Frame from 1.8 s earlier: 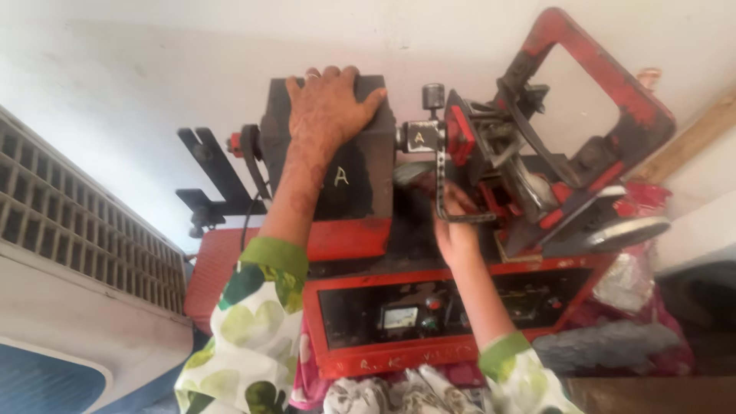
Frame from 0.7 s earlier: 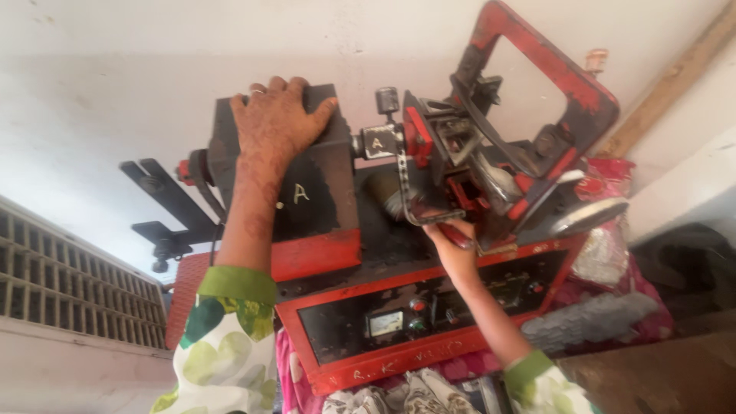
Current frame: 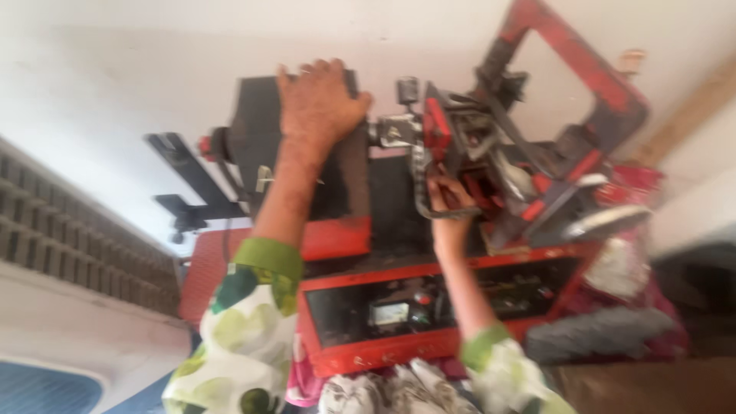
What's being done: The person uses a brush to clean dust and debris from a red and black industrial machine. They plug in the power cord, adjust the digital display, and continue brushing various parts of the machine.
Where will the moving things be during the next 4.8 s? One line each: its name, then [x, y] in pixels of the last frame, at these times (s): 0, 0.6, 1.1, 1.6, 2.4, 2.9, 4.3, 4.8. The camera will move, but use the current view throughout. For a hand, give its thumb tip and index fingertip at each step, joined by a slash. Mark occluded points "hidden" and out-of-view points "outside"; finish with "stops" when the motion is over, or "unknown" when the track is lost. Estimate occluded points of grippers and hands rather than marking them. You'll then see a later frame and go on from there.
paintbrush with maroon handle: [440, 184] [422, 192] [452, 217] [457, 260] [435, 232] [436, 224] hidden hidden
right hand: [428, 190]/[427, 186] [420, 199]/[419, 194] [440, 233]/[439, 229] [471, 277]/[468, 273] [431, 255]/[427, 251] [435, 250]/[426, 251] unknown

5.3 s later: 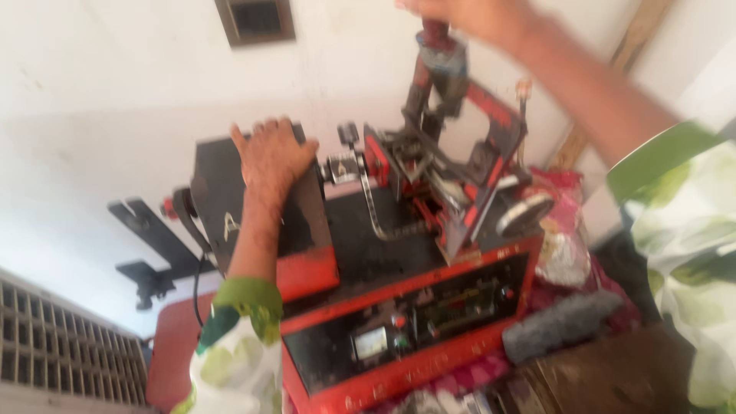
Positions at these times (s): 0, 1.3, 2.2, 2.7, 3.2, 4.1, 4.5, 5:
paintbrush with maroon handle: [436, 34] outside [396, 98] [394, 172] [392, 249] [411, 258] [379, 226] [368, 222]
right hand: outside/[421, 15] outside/[386, 2] [376, 62]/[389, 56] unknown

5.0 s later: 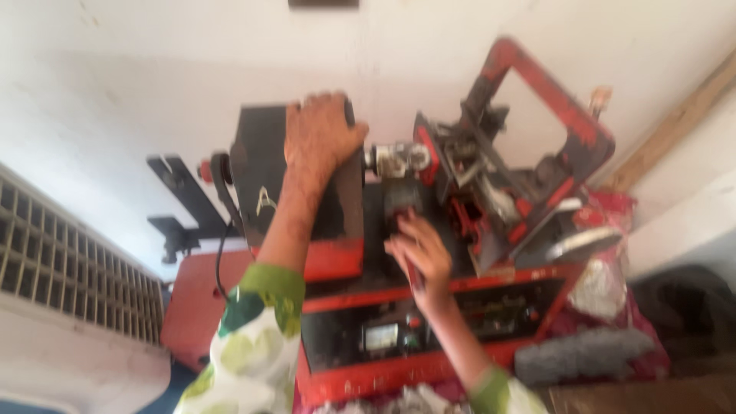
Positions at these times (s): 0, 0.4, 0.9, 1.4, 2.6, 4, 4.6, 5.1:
paintbrush with maroon handle: [404, 219] [475, 243] [403, 171] [409, 262] [432, 206] [401, 285] [435, 252] [433, 300]
L-shaped perforated metal winding arm: [397, 156] [397, 156] [397, 156] [397, 156] [397, 156] [397, 156] [407, 88] [427, 189]
left hand: [361, 125]/[342, 104] [362, 126]/[342, 108] [365, 124]/[344, 108] [359, 104]/[343, 107] [344, 113]/[341, 92] [347, 111]/[344, 97] [406, 34]/[430, 68] [476, 151]/[463, 166]
right hand: [388, 247]/[393, 241] [499, 311]/[496, 289] [388, 193]/[393, 183] [400, 293]/[406, 293] [438, 247]/[438, 238] [423, 302]/[410, 311] [446, 284]/[448, 314] [413, 310]/[420, 323]

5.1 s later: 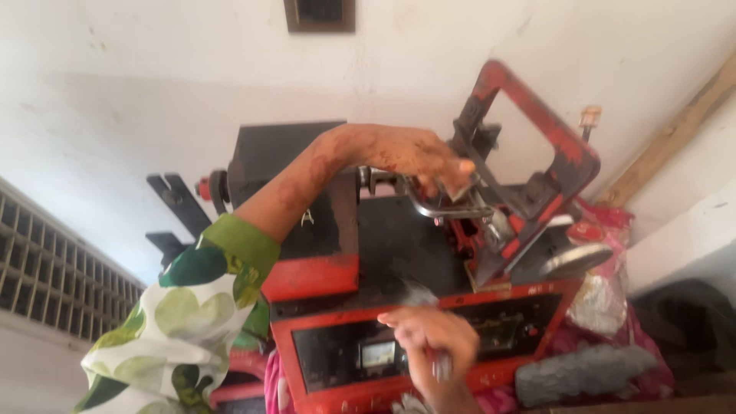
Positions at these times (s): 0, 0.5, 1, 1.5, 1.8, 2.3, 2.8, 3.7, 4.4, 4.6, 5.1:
paintbrush with maroon handle: [425, 316] [396, 266] [404, 295] [398, 300] [420, 198] [390, 301] [403, 307] [397, 149] [391, 150] [400, 148] [436, 93]
L-shaped perforated metal winding arm: [419, 205] [415, 188] [417, 187] [414, 229] [417, 225] [421, 218] stops
left hand: [466, 168]/[455, 182] [425, 119]/[414, 131] [432, 170]/[423, 103] [432, 219]/[460, 122] [376, 104]/[360, 80] [376, 119]/[362, 118] [373, 111]/[360, 117] [327, 110]/[313, 125] [322, 113]/[313, 124] [323, 114]/[314, 126] [319, 125]/[314, 121]
right hand: [405, 326]/[413, 339] [381, 335]/[395, 341] [378, 348]/[400, 352] [376, 360]/[392, 369] [404, 247]/[411, 267] [386, 309]/[397, 324] [392, 315]/[398, 295] [372, 180]/[378, 157] [371, 179]/[375, 159] [376, 177]/[379, 159] [426, 43]/[433, 76]

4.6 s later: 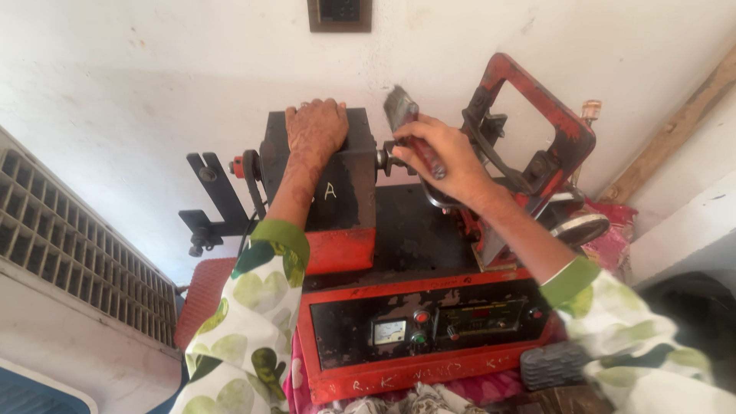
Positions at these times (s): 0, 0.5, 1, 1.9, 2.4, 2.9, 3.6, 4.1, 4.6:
paintbrush with maroon handle: [414, 130] [447, 79] [419, 30] [349, 107] [349, 97] [341, 82] [332, 102] [370, 146] [379, 150]
left hand: [342, 103]/[333, 115] [338, 113]/[333, 110] [303, 85]/[298, 66] [266, 94]/[259, 86] [265, 96]/[242, 89] [270, 105]/[244, 85] [273, 105]/[244, 84] [302, 119]/[282, 107] [311, 129]/[287, 110]
right hand: [392, 157]/[394, 141] [439, 32]/[445, 64] [403, 8]/[410, 23] [334, 106]/[347, 97] [322, 104]/[339, 103] [327, 63]/[332, 77] [306, 109]/[315, 111] [358, 163]/[362, 155] [371, 172]/[374, 162]

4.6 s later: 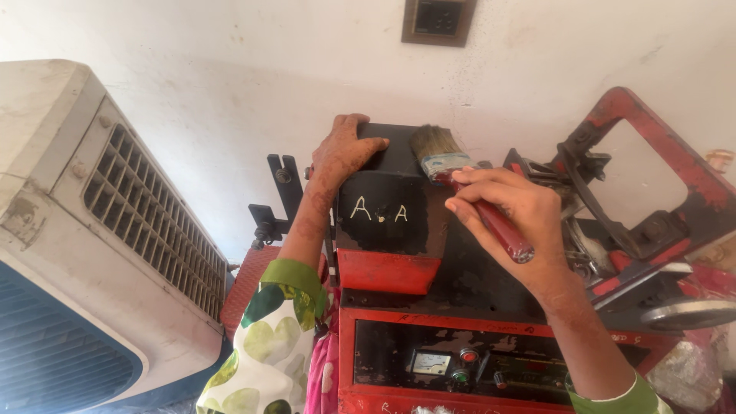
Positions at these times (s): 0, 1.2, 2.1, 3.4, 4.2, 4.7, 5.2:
paintbrush with maroon handle: [463, 184] [502, 187] [452, 202] [515, 206] [407, 357] [395, 318] [368, 289]
left hand: [385, 144]/[364, 121] [391, 142]/[368, 119] [393, 143]/[374, 119] [387, 139]/[371, 116] [382, 139]/[368, 125] [396, 141]/[381, 118] [340, 145]/[336, 154]
right hand: [450, 205]/[455, 195] [421, 203]/[437, 188] [398, 214]/[409, 204] [494, 268]/[520, 217] [415, 391]/[412, 351] [384, 363]/[399, 329] [347, 332]/[378, 297]

